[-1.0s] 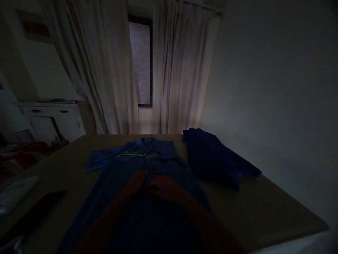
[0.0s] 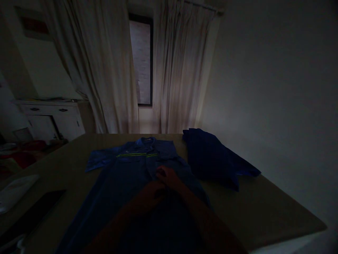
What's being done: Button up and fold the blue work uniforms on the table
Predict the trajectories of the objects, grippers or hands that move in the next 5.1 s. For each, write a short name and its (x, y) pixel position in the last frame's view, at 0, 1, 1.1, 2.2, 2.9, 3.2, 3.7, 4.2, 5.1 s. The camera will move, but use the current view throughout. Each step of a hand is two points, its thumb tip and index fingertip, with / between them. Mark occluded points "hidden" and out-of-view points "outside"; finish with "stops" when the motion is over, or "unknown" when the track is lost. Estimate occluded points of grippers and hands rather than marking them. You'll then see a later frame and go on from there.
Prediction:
left hand: (163, 197)/(168, 195) (146, 162)/(148, 163) stops
right hand: (156, 175)/(156, 171) (152, 163)/(152, 160) (152, 164)/(151, 161) (154, 161)/(149, 162) (152, 164)/(149, 163) stops

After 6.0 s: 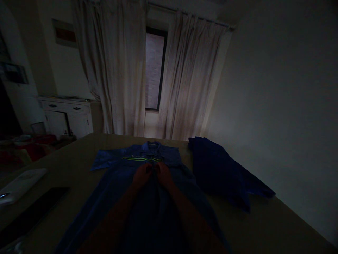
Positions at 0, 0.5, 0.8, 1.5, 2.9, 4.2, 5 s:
left hand: (149, 170)/(153, 168) (149, 169)/(152, 170) (149, 169)/(152, 169) (150, 168)/(152, 165) (151, 185)/(153, 183) (148, 187)/(151, 188) (150, 185)/(150, 184)
right hand: (157, 168)/(155, 168) (156, 167)/(154, 168) (155, 169)/(154, 168) (155, 170)/(154, 169) (151, 191)/(156, 185) (155, 185)/(154, 189) (156, 189)/(152, 187)

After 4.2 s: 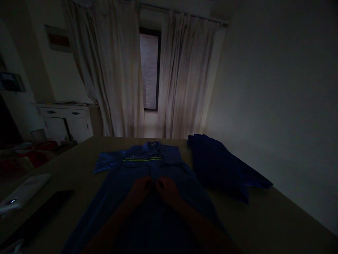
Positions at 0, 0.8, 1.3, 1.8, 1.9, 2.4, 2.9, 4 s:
left hand: (150, 186)/(152, 186) (151, 184)/(152, 182) (150, 188)/(153, 184) (149, 188)/(151, 187) (149, 188)/(151, 186) (152, 184)/(152, 185) (151, 215)/(156, 211) (145, 211)/(154, 213)
right hand: (156, 183)/(156, 187) (157, 188)/(153, 186) (155, 189)/(154, 187) (153, 186)/(153, 187) (152, 184)/(154, 186) (156, 180)/(157, 180) (161, 206)/(157, 202) (159, 217)/(155, 211)

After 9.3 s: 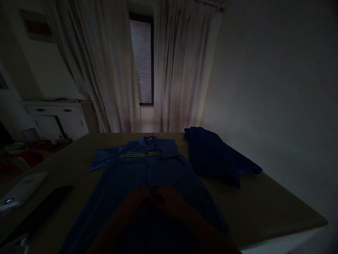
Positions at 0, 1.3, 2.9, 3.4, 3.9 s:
blue short-sleeved work shirt with yellow stripes: (148, 183) (148, 183) (147, 193) stops
right hand: (156, 203)/(154, 202) (152, 202)/(152, 198) (169, 166)/(167, 160) (171, 148)/(173, 143) (172, 147)/(174, 143)

